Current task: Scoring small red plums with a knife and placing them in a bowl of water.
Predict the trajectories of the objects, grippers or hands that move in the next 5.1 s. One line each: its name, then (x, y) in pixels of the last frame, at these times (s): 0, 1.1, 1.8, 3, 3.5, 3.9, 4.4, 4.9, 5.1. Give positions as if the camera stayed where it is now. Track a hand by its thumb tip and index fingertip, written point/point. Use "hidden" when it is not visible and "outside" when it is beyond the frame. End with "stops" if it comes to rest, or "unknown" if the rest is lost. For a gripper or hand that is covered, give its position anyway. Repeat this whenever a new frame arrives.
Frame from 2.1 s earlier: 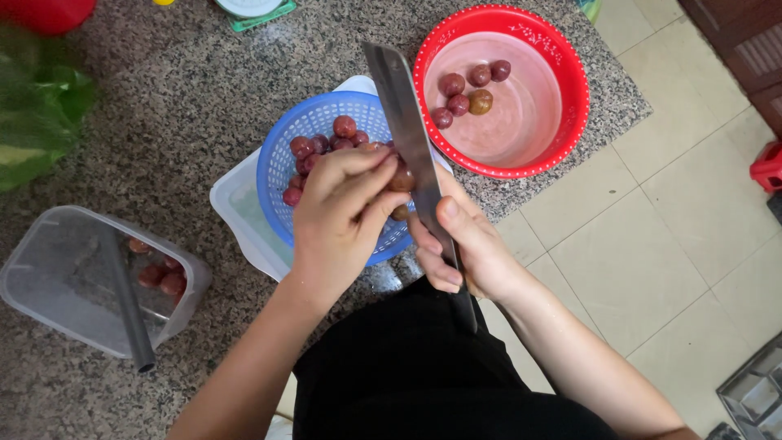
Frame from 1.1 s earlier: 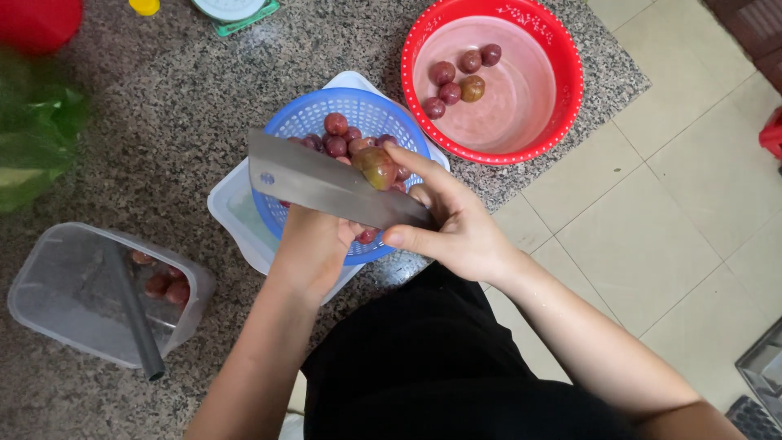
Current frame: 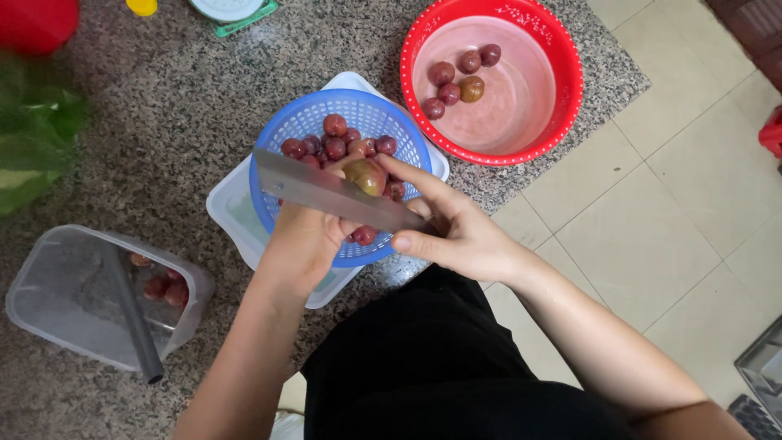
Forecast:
large knife with black handle: (373, 210) (388, 185) (384, 192) (377, 188) (380, 187) (394, 182) (406, 169) (395, 177) (376, 181)
green-red plum: (364, 177) (368, 156) (366, 159) (369, 163) (374, 162) (381, 159) (386, 167) (382, 156) (372, 154)
left hand: (329, 168)/(360, 151) (358, 171)/(365, 147) (363, 174)/(358, 147) (367, 183)/(358, 159) (373, 188)/(354, 158) (376, 188)/(361, 153) (376, 189)/(386, 159) (373, 182)/(359, 147) (362, 179)/(355, 149)
right hand: (396, 244)/(386, 160) (414, 212)/(393, 147) (407, 219)/(391, 150) (403, 215)/(387, 155) (408, 212)/(391, 151) (414, 199)/(390, 147) (431, 178)/(388, 138) (414, 193)/(392, 139) (403, 216)/(388, 142)

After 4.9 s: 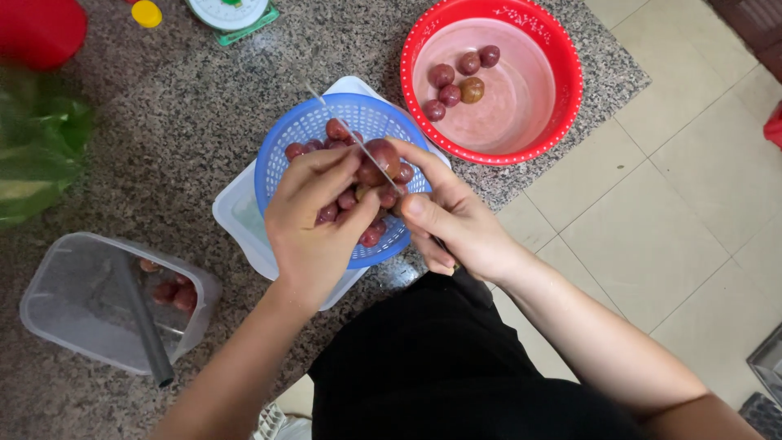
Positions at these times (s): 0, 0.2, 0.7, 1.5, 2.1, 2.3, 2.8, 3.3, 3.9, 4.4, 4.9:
large knife with black handle: (391, 182) (373, 187) (368, 204) (361, 220) (471, 190) (539, 153) (665, 197) (592, 171) (504, 158) (504, 176) (500, 180)
green-red plum: (378, 161) (368, 160) (359, 166) (361, 183) (353, 152) (395, 138) (448, 123) (444, 134) stops
left hand: (370, 188)/(355, 153) (359, 185)/(351, 156) (335, 177)/(343, 178) (331, 171)/(366, 172) (334, 152)/(358, 153) (381, 138)/(389, 140) (449, 92)/(448, 101) (368, 98)/(365, 92) (316, 214)/(312, 210) (297, 198)/(299, 192) (322, 194)/(326, 189)
right hand: (410, 197)/(389, 146) (399, 220)/(384, 148) (392, 236)/(383, 155) (389, 253)/(384, 180) (464, 175)/(455, 139) (558, 132)/(534, 169) (708, 178)/(634, 178) (622, 152)/(561, 164) (529, 136)/(471, 155) (532, 142)/(470, 172) (528, 145)/(467, 177)

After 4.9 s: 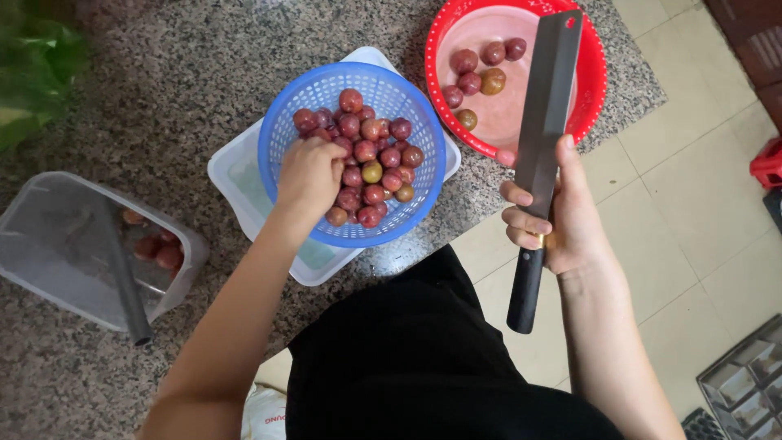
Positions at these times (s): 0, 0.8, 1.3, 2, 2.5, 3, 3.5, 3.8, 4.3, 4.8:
large knife with black handle: (538, 169) (535, 173) (537, 176) (532, 176) (512, 173) (499, 160) (455, 163) (447, 165) (425, 168) (436, 171)
left hand: (338, 160)/(343, 156) (412, 176)/(403, 173) (410, 185)/(410, 165) (401, 170)/(414, 161) (404, 162)/(414, 161) (404, 145)/(397, 113) (426, 156)/(419, 114) (418, 149)/(413, 114) (411, 157)/(406, 131) (421, 169)/(406, 127)
right hand: (575, 137)/(503, 162) (569, 138)/(499, 168) (570, 142)/(498, 171) (566, 143)/(492, 170) (543, 139)/(473, 170) (529, 152)/(483, 176) (479, 176)/(446, 136) (466, 185)/(448, 135) (448, 196)/(438, 138) (456, 189)/(443, 140)

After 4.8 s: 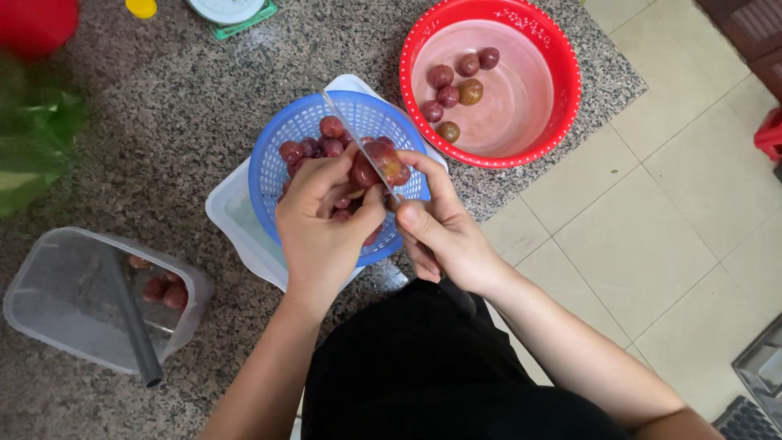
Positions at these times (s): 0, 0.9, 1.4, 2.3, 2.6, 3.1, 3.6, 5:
large knife with black handle: (390, 189) (382, 188) (378, 195) (369, 209) (368, 201) (375, 186) (372, 193) (415, 183)
red plum: (376, 163) (385, 163) (377, 168) (372, 176) (370, 171) (374, 166) (372, 170) (354, 153)
left hand: (377, 189)/(356, 152) (369, 187)/(366, 153) (372, 205)/(354, 158) (356, 202)/(354, 163) (360, 200)/(352, 165) (360, 187)/(355, 147) (360, 199)/(349, 166) (336, 166)/(344, 136)
right hand: (407, 205)/(396, 159) (400, 223)/(403, 144) (396, 226)/(391, 152) (391, 251)/(391, 158) (392, 245)/(390, 155) (395, 222)/(393, 146) (394, 241)/(398, 152) (445, 204)/(395, 194)

